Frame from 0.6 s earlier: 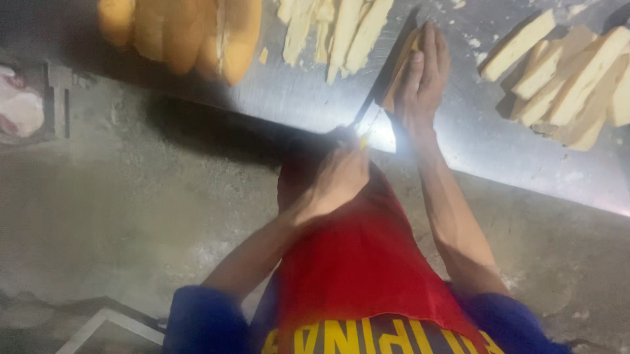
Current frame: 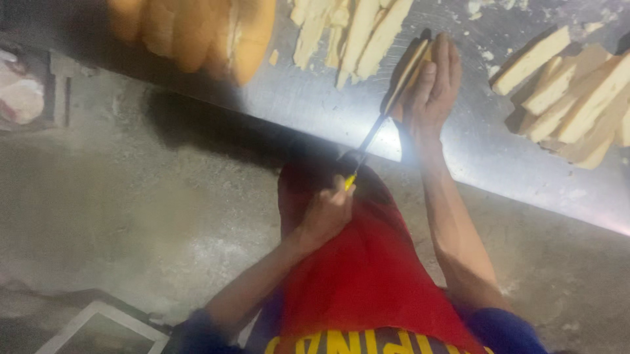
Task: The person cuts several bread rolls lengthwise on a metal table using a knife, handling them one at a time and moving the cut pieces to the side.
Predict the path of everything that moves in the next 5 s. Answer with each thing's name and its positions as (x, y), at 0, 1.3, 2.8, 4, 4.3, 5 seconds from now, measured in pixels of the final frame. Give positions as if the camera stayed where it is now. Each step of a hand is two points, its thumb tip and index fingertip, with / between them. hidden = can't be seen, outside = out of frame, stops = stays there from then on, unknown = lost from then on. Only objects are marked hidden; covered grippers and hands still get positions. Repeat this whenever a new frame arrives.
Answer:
yellow-handled knife: (379, 124) (406, 88) (399, 90) (317, 81) (380, 35) (376, 38)
trimmed bread roll piece: (411, 77) (412, 73) (423, 74) (445, 82) (464, 76) (499, 175)
long bread slice with crust: hidden hidden (405, 68) (423, 63) (423, 63) (419, 78)
left hand: (358, 183)/(348, 188) (386, 141)/(370, 131) (379, 131)/(364, 125) (316, 140)/(302, 138) (345, 107)/(336, 87) (430, 96)/(430, 78)
right hand: (432, 64)/(443, 34) (437, 59)/(446, 35) (444, 65)/(466, 41) (476, 92)/(492, 75) (442, 94)/(491, 74) (505, 184)/(484, 174)

